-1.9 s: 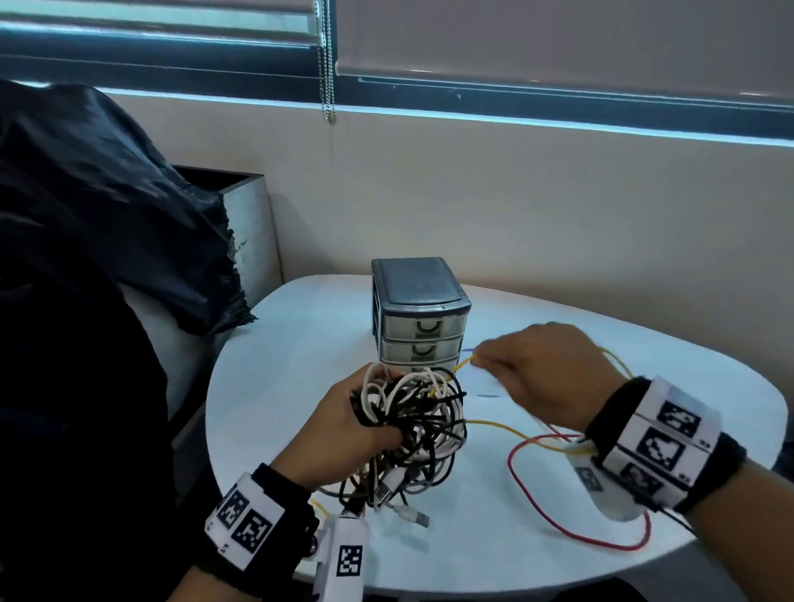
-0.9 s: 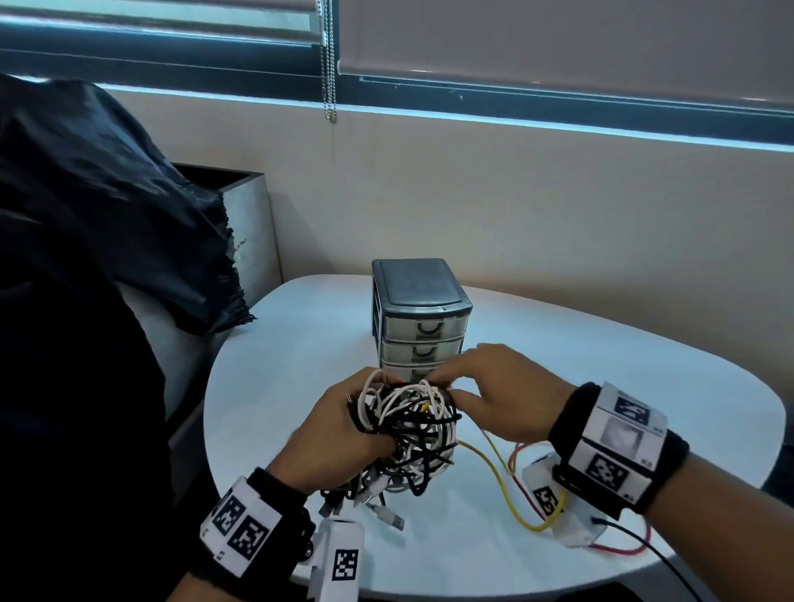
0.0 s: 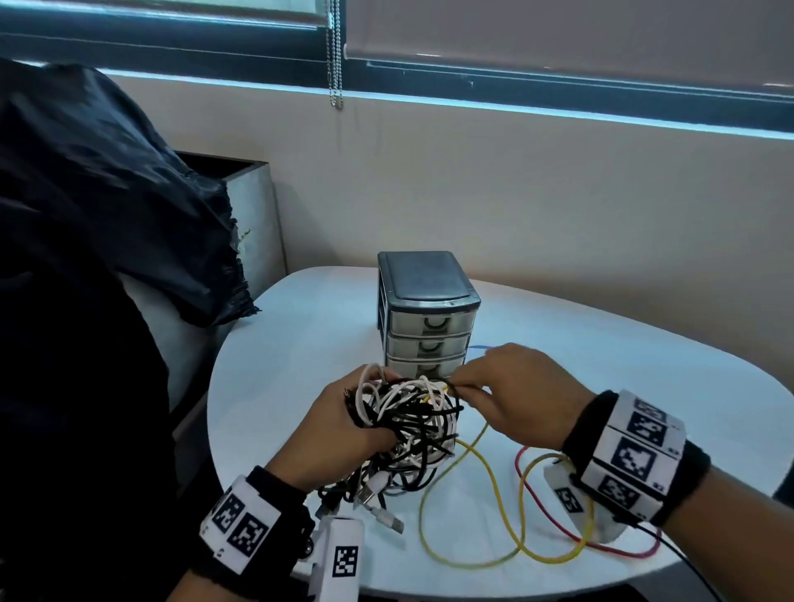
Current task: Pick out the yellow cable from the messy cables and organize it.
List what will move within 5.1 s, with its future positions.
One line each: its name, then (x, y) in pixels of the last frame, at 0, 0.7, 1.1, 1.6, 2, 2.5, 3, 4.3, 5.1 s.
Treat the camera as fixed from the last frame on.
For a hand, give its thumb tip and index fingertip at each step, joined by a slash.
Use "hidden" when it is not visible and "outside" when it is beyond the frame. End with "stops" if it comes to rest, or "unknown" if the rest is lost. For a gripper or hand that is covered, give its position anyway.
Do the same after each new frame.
tangled bundle of black and white cables: (404, 429) (373, 409) (335, 399) (319, 356) (352, 398) (369, 421) (373, 437) (392, 390) (380, 417)
yellow cable: (509, 528) (489, 490) (464, 441) (424, 457) (414, 466) (469, 459) (505, 461) (478, 415) (470, 534)
left hand: (389, 438)/(407, 393) (366, 412)/(369, 370) (318, 396)/(322, 367) (321, 382)/(303, 339) (344, 400)/(344, 349) (356, 413)/(367, 387) (362, 426)/(383, 432) (377, 375)/(379, 369) (371, 410)/(374, 404)
right hand: (457, 381)/(463, 397) (471, 352)/(469, 359) (425, 395)/(422, 388) (408, 381)/(411, 353) (410, 374)/(407, 361) (428, 365)/(421, 368) (430, 373)/(425, 380) (484, 398)/(485, 410) (513, 361)/(522, 355)

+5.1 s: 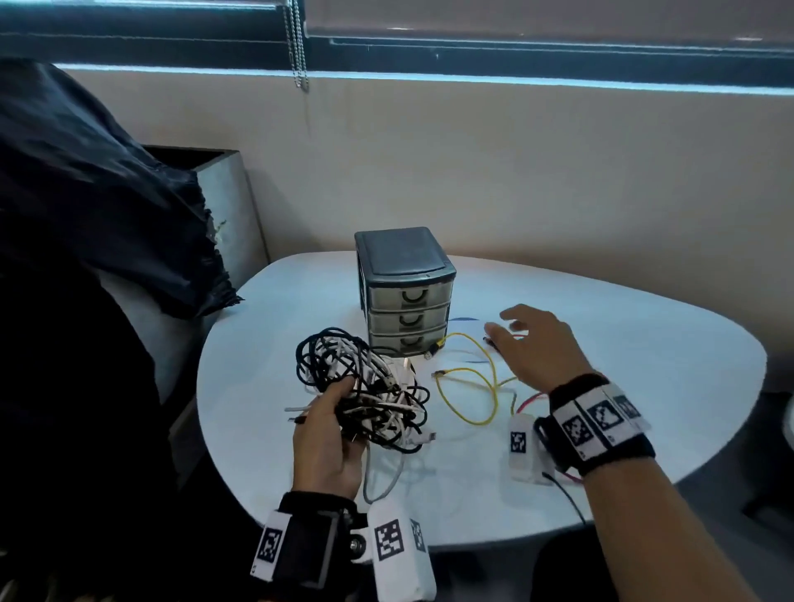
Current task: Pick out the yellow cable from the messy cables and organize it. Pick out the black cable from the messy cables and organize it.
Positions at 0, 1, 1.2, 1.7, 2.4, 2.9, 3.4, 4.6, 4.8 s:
tangled bundle of black and white cables: (363, 387) (463, 389) (469, 391) (460, 369) (439, 381) (467, 415) (462, 404) (472, 417) (474, 413)
left hand: (353, 381)/(357, 376) (411, 374)/(413, 377) (420, 372)/(424, 391) (416, 380)/(416, 395) (390, 385)/(387, 394) (427, 434)/(431, 432) (423, 429)/(432, 423) (448, 431)/(465, 432) (456, 431)/(466, 425)
right hand: (487, 324)/(496, 319) (496, 404)/(493, 388) (509, 398)/(491, 393) (485, 401)/(485, 384) (439, 399)/(458, 385) (472, 430)/(494, 435) (459, 426)/(472, 403) (472, 451)/(474, 419) (475, 453)/(475, 420)

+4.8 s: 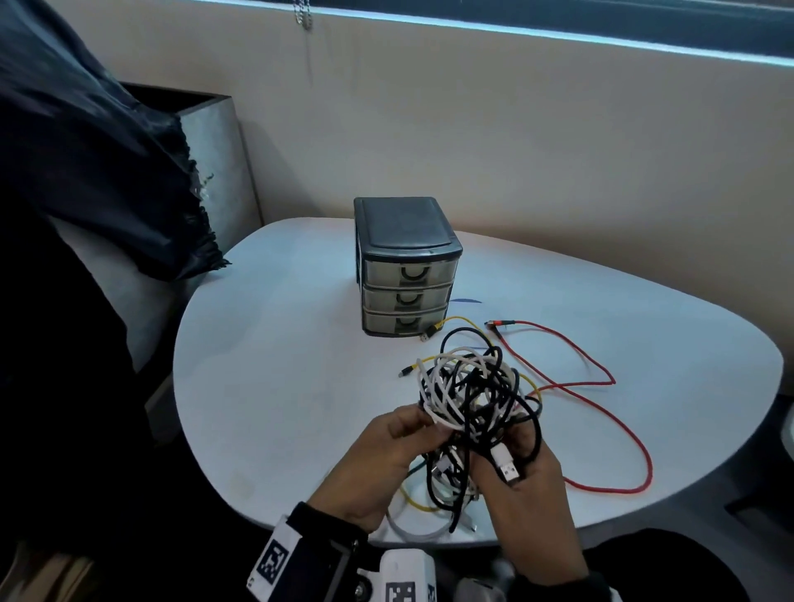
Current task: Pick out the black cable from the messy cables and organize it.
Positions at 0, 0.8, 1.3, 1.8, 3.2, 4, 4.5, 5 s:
tangled bundle of black and white cables: (471, 410) (450, 413) (444, 410) (451, 393) (369, 335) (379, 340) (396, 333) (378, 335)
black cable: hidden hidden hidden hidden (454, 294) (435, 354) (440, 322) (443, 305)
left hand: (450, 429)/(461, 420) (452, 402)/(450, 411) (449, 410)/(446, 405) (454, 381)/(453, 382) (361, 340)/(397, 343) (384, 367)/(391, 345) (418, 390)/(389, 352) (391, 381)/(348, 339)
right hand: (469, 453)/(471, 417) (505, 414)/(514, 369) (476, 391)/(477, 382) (448, 334)/(448, 351) (467, 301)/(469, 318) (438, 363)/(432, 372) (426, 329)/(424, 357) (456, 304)/(459, 336)

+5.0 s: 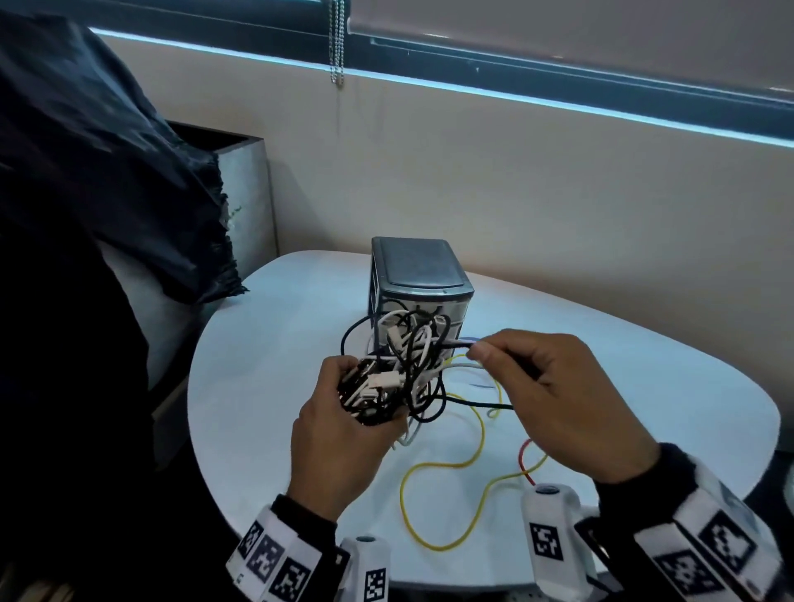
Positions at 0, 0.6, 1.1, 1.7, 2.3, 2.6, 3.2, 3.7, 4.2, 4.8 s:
tangled bundle of black and white cables: (397, 369) (419, 360) (418, 359) (444, 391) (459, 436) (454, 438) (441, 437) (442, 443) (441, 456) (389, 390)
black cable: (464, 345) (478, 361) (475, 370) (516, 403) (463, 393) (479, 301) (521, 315) (515, 342) (539, 440) (448, 380)
left hand: (407, 414)/(369, 371) (413, 404)/(368, 338) (398, 402)/(378, 358) (405, 413)/(414, 392) (416, 423)/(436, 393) (394, 430)/(424, 402) (382, 426)/(411, 415) (400, 426)/(421, 411) (398, 445)/(421, 414) (378, 418)/(389, 376)
right hand: (477, 345)/(477, 374) (469, 377)/(470, 402) (454, 390)/(455, 419) (532, 399)/(535, 411) (462, 387)/(442, 392) (482, 304)/(486, 324) (529, 311)/(543, 336) (466, 415)/(456, 427) (553, 315)/(546, 314) (464, 382)/(458, 391)

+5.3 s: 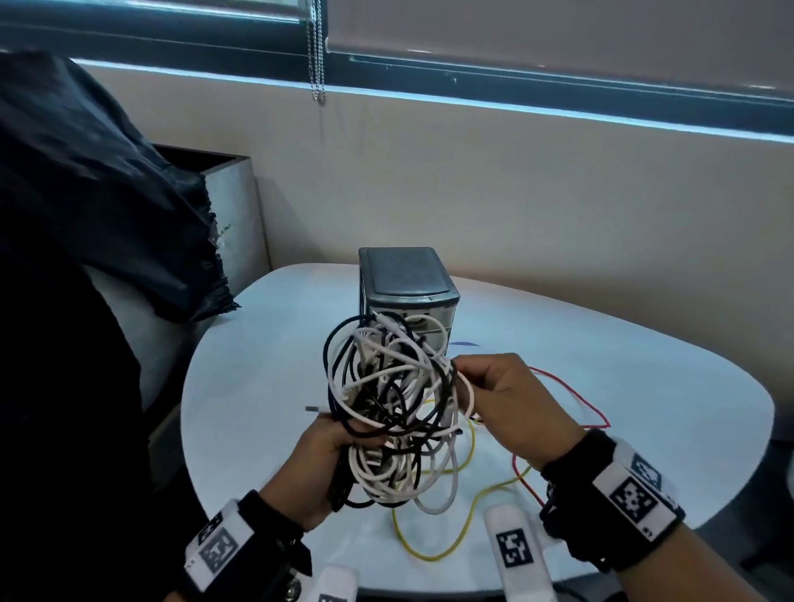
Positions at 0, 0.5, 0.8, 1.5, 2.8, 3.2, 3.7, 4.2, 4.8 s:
tangled bundle of black and white cables: (395, 403) (423, 436) (421, 452) (406, 426) (416, 417) (408, 427) (366, 386) (322, 343) (370, 355)
black cable: (452, 366) (431, 351) (422, 382) (488, 337) (418, 327) (462, 252) (512, 229) (467, 303) (428, 349)
left hand: (388, 448)/(410, 417) (417, 450)/(420, 407) (397, 461)/(400, 432) (380, 448)/(373, 422) (406, 435)/(394, 415) (390, 440)/(378, 425) (358, 410)/(347, 399) (338, 372)/(307, 355) (385, 393)/(346, 354)
right hand: (433, 377)/(420, 383) (455, 361)/(423, 348) (426, 396)/(413, 410) (487, 305)/(480, 385) (421, 368)/(431, 384) (481, 245)/(468, 258) (532, 155)/(549, 150) (504, 295)/(495, 301) (431, 347)/(418, 339)

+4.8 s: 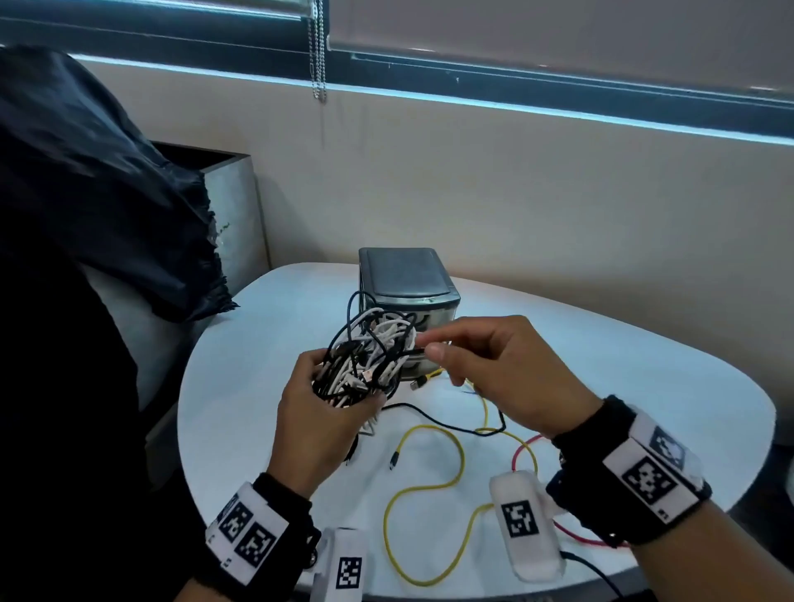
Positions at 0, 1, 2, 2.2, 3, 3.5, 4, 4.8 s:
tangled bundle of black and white cables: (368, 357) (323, 339) (339, 353) (346, 355) (365, 376) (339, 361) (315, 352) (332, 364)
black cable: (428, 354) (403, 366) (433, 313) (436, 308) (446, 321) (432, 314) (415, 306) (442, 326)
left hand: (384, 396)/(345, 357) (346, 352)/(298, 354) (353, 382)/(343, 342) (354, 379)/(348, 339) (372, 384)/(371, 375) (361, 385)/(343, 366) (336, 370)/(318, 344) (351, 378)/(343, 357)
right hand: (431, 351)/(418, 344) (402, 331)/(391, 368) (423, 319)/(438, 349) (430, 313)/(431, 330) (435, 327)/(450, 349) (446, 260)/(456, 279) (383, 328)/(387, 338) (382, 340)/(406, 370)

